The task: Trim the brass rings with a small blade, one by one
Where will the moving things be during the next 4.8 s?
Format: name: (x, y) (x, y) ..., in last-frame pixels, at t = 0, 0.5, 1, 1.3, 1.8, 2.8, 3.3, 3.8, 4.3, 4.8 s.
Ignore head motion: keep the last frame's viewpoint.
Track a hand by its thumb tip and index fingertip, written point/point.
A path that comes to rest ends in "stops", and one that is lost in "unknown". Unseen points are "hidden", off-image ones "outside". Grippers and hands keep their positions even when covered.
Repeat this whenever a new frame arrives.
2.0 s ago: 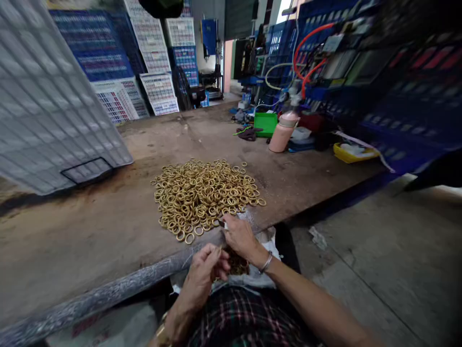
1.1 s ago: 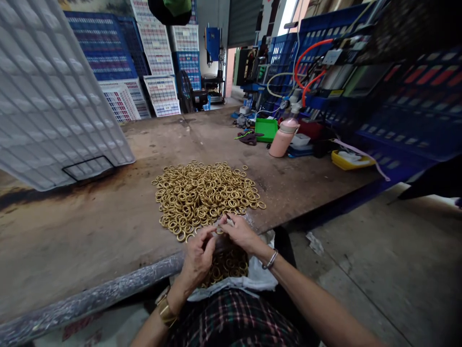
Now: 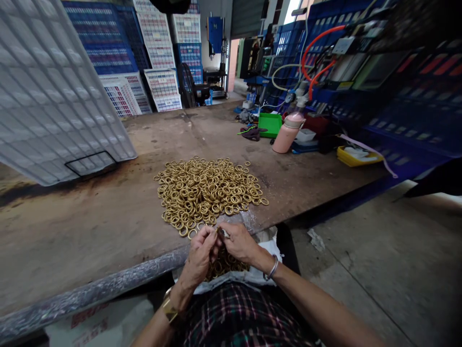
small trimming blade: (224, 233) (221, 236) (219, 216) (217, 215) (228, 209) (224, 218) (221, 231) (224, 223) (216, 216) (227, 212)
brass ring: (217, 230) (216, 232) (213, 239) (203, 250) hidden hidden hidden hidden hidden hidden
brass ring: hidden hidden hidden hidden (222, 214) (214, 226) (214, 228) (222, 243) (203, 258) hidden
left hand: (216, 231)/(217, 239) (217, 232)/(215, 242) (214, 237)/(219, 249) (207, 234)/(209, 232) (207, 222)/(207, 222) (213, 227)/(215, 235) (212, 228)/(213, 237) (218, 240)/(218, 251) (208, 236)/(210, 234) (207, 224)/(207, 224)
right hand: (222, 235)/(219, 239) (226, 238)/(218, 236) (222, 220)/(217, 214) (221, 219)/(215, 213) (222, 206)/(217, 208) (214, 220)/(216, 226) (222, 233)/(216, 234) (228, 227)/(221, 224) (221, 219)/(216, 213) (220, 210)/(218, 214)

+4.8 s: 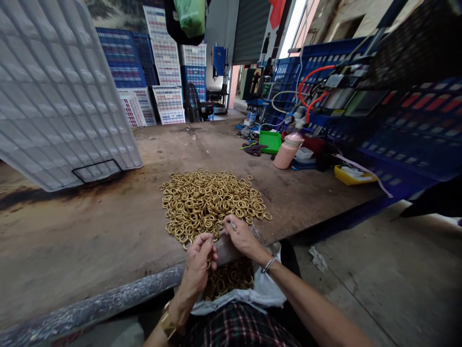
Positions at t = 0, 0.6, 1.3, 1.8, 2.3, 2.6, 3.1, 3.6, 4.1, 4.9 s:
small trimming blade: (232, 226) (228, 230) (230, 229) (222, 242) (226, 233) (220, 231) (232, 230) (221, 235) (231, 229) (233, 238)
brass ring: (224, 230) (217, 235) (218, 238) (217, 240) (216, 251) (206, 264) (203, 261) hidden hidden hidden
brass ring: hidden hidden hidden hidden hidden hidden hidden hidden (219, 233) (221, 243)
left hand: (214, 238)/(213, 238) (219, 237)/(220, 241) (215, 239)/(215, 248) (216, 239)/(215, 248) (215, 248)/(216, 259) (211, 247)/(211, 247) (206, 240)/(205, 247) (208, 242)/(208, 246) (219, 242)/(217, 234) (224, 246)/(224, 252)
right hand: (225, 223)/(223, 227) (218, 229)/(221, 239) (221, 230)/(220, 237) (226, 246)/(219, 244) (230, 237)/(225, 233) (225, 234)/(221, 228) (232, 234)/(227, 227) (225, 240)/(220, 234) (223, 232)/(221, 233) (222, 239)/(222, 247)

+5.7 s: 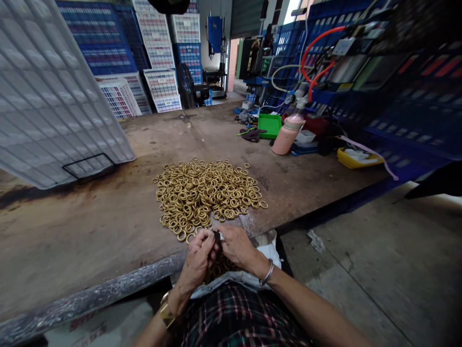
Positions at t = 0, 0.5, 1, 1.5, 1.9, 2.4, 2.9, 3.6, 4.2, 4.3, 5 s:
small trimming blade: (219, 236) (219, 231) (211, 220) (223, 217) (221, 227) (224, 224) (216, 236) (213, 223) (223, 223) (224, 225) (223, 245)
brass ring: (214, 232) (217, 249) (199, 262) (198, 248) hidden hidden hidden hidden hidden hidden hidden
brass ring: hidden hidden hidden (216, 217) (210, 227) (212, 234) (211, 233) (209, 281) hidden hidden hidden
left hand: (213, 233)/(214, 242) (214, 248)/(212, 258) (203, 247)/(204, 246) (201, 232)/(201, 236) (208, 228)/(208, 234) (211, 234)/(210, 241) (211, 236)/(210, 245) (216, 264)/(216, 270) (207, 263)/(205, 264) (206, 266)/(202, 267) (205, 250)/(207, 251)
right hand: (224, 240)/(217, 235) (225, 235)/(218, 231) (213, 222)/(211, 218) (219, 216)/(217, 217) (213, 226)/(212, 228) (215, 225)/(214, 233) (221, 240)/(214, 234) (215, 228)/(215, 220) (218, 223)/(217, 222) (218, 224)/(217, 225) (212, 247)/(214, 249)

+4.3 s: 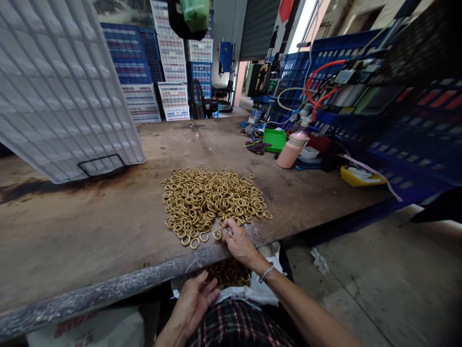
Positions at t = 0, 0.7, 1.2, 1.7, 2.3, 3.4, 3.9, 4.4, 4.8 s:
small trimming blade: (229, 231) (228, 251) (228, 248) (219, 259) (225, 245) (224, 241) (226, 239) (226, 242) (232, 240)
brass ring: hidden (214, 251) (216, 255) (215, 256) (225, 270) hidden hidden hidden hidden
brass ring: hidden hidden hidden hidden hidden (212, 241) (213, 248) (215, 251) (222, 252)
left hand: (208, 273)/(204, 273) (211, 254)/(211, 257) (217, 256)/(217, 266) (215, 256)/(215, 267) (224, 271)/(225, 284) (213, 244)/(211, 240) (211, 249)/(215, 251) (216, 252)/(217, 261) (221, 254)/(222, 261)
right hand: (223, 230)/(222, 231) (217, 252)/(218, 254) (219, 246)/(220, 255) (224, 264)/(216, 259) (231, 250)/(224, 241) (218, 239)/(216, 246) (215, 239)/(216, 250) (216, 244)/(218, 250) (221, 243)/(222, 252)

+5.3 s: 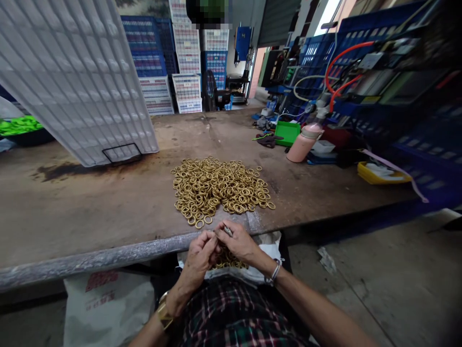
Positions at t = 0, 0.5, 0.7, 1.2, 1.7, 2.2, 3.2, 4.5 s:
small trimming blade: (227, 229) (223, 240) (220, 242) (220, 242) (211, 222) (214, 217) (221, 227) (219, 220)
brass ring: (217, 236) (217, 238) (215, 236) (214, 238) (204, 245) (196, 251) hidden hidden
left hand: (217, 237)/(217, 246) (215, 239)/(215, 247) (216, 239)/(215, 246) (215, 239)/(213, 248) (204, 239)/(209, 249) (201, 234)/(199, 237) (211, 232)/(211, 240) (212, 238)/(213, 250)
right hand: (215, 232)/(216, 237) (223, 243)/(218, 244) (226, 245)/(218, 242) (223, 246)/(217, 243) (210, 222)/(213, 218) (214, 220)/(213, 214) (212, 228)/(215, 237) (223, 223)/(219, 221)

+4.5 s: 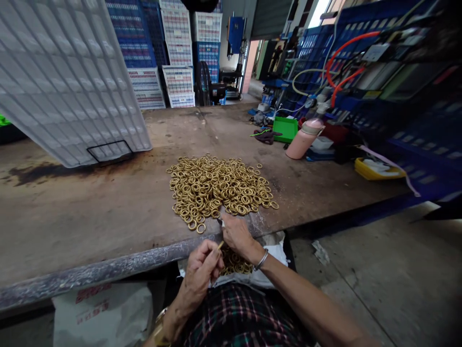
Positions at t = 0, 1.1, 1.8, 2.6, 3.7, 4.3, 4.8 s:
small trimming blade: (221, 223) (218, 219) (230, 225) (227, 227) (222, 239) (221, 224) (217, 211)
brass ring: (220, 246) (204, 257) hidden hidden hidden hidden hidden
brass ring: hidden hidden (217, 233) (217, 236) (219, 235) (225, 243) (202, 249)
left hand: (217, 246)/(218, 259) (210, 235)/(206, 241) (220, 238)/(220, 241) (216, 237)/(217, 245) (221, 234)/(217, 246) (223, 244)/(224, 257) (202, 233)/(203, 240)
right hand: (226, 226)/(220, 223) (217, 222)/(217, 216) (218, 228)/(220, 233) (217, 230)/(219, 240) (229, 242)/(220, 237) (227, 227)/(222, 223) (219, 213)/(217, 210)

